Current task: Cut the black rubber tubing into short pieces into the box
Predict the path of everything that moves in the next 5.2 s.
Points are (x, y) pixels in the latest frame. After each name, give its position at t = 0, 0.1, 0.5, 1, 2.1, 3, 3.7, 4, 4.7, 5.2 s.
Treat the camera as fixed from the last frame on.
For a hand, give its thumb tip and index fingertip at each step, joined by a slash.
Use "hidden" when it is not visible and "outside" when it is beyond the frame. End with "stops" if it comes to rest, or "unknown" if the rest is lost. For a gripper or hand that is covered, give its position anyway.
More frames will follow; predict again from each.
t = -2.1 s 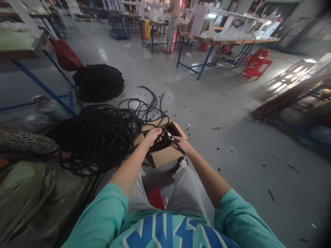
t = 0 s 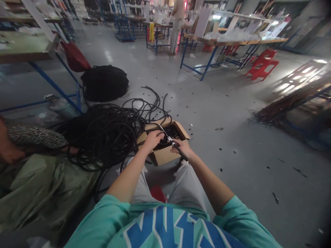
black-handled scissors: (171, 141) (171, 140) (171, 135) (173, 131) (173, 150) (173, 145) (172, 133) (173, 131) (175, 131) (173, 143)
black rubber tubing strand: (159, 134) (159, 133) (160, 126) (159, 126) (159, 141) (158, 136) (162, 124) (162, 124) (160, 123) (162, 133)
left hand: (164, 135)/(164, 138) (163, 132)/(163, 137) (164, 128)/(163, 131) (162, 127)/(162, 124) (164, 143)/(163, 142) (162, 135)/(164, 138) (165, 127)/(166, 128) (165, 127)/(166, 127) (164, 125)/(165, 125) (166, 133)/(165, 132)
right hand: (171, 150)/(166, 142) (171, 148)/(167, 141) (171, 142)/(168, 138) (171, 137)/(170, 134) (172, 161)/(168, 148) (172, 154)/(167, 145) (172, 138)/(169, 135) (171, 137)/(169, 133) (173, 137)/(172, 133) (172, 150)/(169, 142)

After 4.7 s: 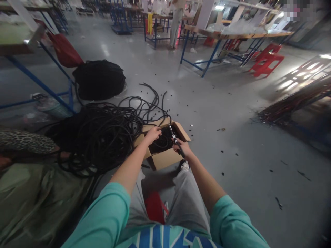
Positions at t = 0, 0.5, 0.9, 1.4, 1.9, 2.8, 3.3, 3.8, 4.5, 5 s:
black-handled scissors: (175, 139) (173, 155) (175, 158) (176, 157) (176, 156) (177, 156) (176, 152) (175, 150) (174, 147) (177, 145)
black rubber tubing strand: (158, 129) (160, 143) (161, 145) (162, 145) (163, 146) (161, 144) (162, 140) (161, 140) (161, 136) (159, 132)
left hand: (162, 131)/(163, 131) (165, 144)/(164, 142) (165, 146)/(164, 145) (166, 146)/(165, 144) (167, 147)/(166, 146) (167, 146)/(166, 143) (167, 141)/(167, 143) (165, 141)/(167, 141) (164, 138)/(166, 138) (162, 135)/(163, 137)
right hand: (173, 146)/(172, 141) (171, 165)/(168, 153) (172, 168)/(168, 154) (174, 168)/(169, 155) (174, 167)/(169, 154) (176, 167)/(171, 156) (174, 161)/(170, 150) (173, 159)/(169, 148) (173, 155)/(170, 148) (174, 150)/(174, 146)

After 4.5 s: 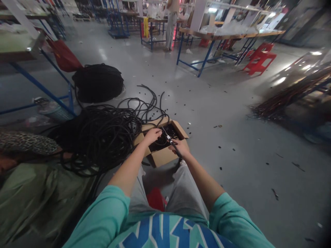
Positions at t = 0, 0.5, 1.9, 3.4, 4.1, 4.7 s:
black-handled scissors: (171, 141) (173, 138) (170, 148) (170, 142) stops
right hand: (169, 148)/(167, 142) (170, 143)/(170, 140) (168, 156)/(165, 147) (170, 149)/(165, 143) stops

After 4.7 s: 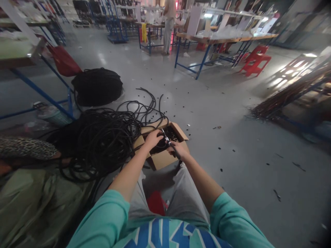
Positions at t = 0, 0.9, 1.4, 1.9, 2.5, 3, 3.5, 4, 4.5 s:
black-handled scissors: (169, 142) (170, 143) (170, 143) (170, 143) (170, 142) (173, 140) (175, 162) (173, 176) (169, 187)
black rubber tubing strand: (159, 134) (158, 133) (158, 133) (158, 134) (159, 133) (156, 133) (150, 143) (139, 157) (136, 165)
left hand: (162, 137)/(163, 133) (161, 134)/(163, 132) (161, 135)/(163, 137) (162, 136)/(163, 134) (162, 136)/(163, 132) (159, 135)/(160, 130) (154, 144)/(153, 141) (145, 160)/(144, 155) (144, 167)/(140, 163)

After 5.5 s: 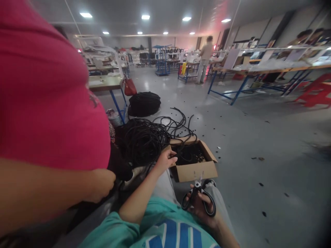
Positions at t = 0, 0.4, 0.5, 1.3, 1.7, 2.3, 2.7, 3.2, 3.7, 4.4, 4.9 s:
black-handled scissors: (198, 189) (202, 188) (205, 190) (203, 183) (205, 183) (202, 177) (201, 163) (200, 142) (202, 138) (198, 142) (201, 146)
black rubber tubing strand: (171, 156) (179, 156) (180, 156) (187, 164) (188, 163) (187, 159) (188, 150) (191, 132) (190, 131) (190, 133) (192, 136)
left hand: (178, 158)/(177, 155) (187, 160)/(185, 155) (188, 162)/(186, 157) (194, 169)/(194, 164) (194, 168)/(196, 162) (193, 163)/(192, 158) (193, 151)/(193, 151) (194, 133)/(193, 136) (192, 132)/(192, 132) (194, 135)/(192, 133) (197, 138)/(195, 136)
right hand: (198, 190)/(187, 187) (202, 208)/(195, 182) (204, 211)/(197, 181) (204, 203)/(195, 174) (202, 199)/(195, 174) (200, 189)/(194, 174) (198, 172)/(194, 159) (200, 148)/(196, 143) (200, 142)/(198, 139) (198, 150)/(194, 142) (202, 153)/(197, 146)

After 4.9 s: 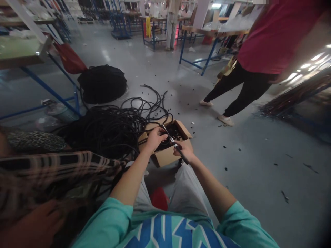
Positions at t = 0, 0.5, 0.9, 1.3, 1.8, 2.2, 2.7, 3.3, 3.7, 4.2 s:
black-handled scissors: (174, 143) (176, 161) (178, 175) (175, 181) (173, 164) (171, 152) (171, 137) (171, 134) stops
black rubber tubing strand: (161, 134) (171, 153) (170, 161) (167, 166) (160, 156) (159, 140) (160, 129) (160, 123) stops
left hand: (167, 136)/(165, 133) (173, 156)/(172, 154) (173, 164)/(172, 162) (170, 170)/(170, 168) (165, 159)/(165, 158) (164, 144)/(164, 143) (165, 131)/(164, 129) (164, 127)/(164, 130) (165, 125)/(164, 129) (165, 125)/(165, 129)

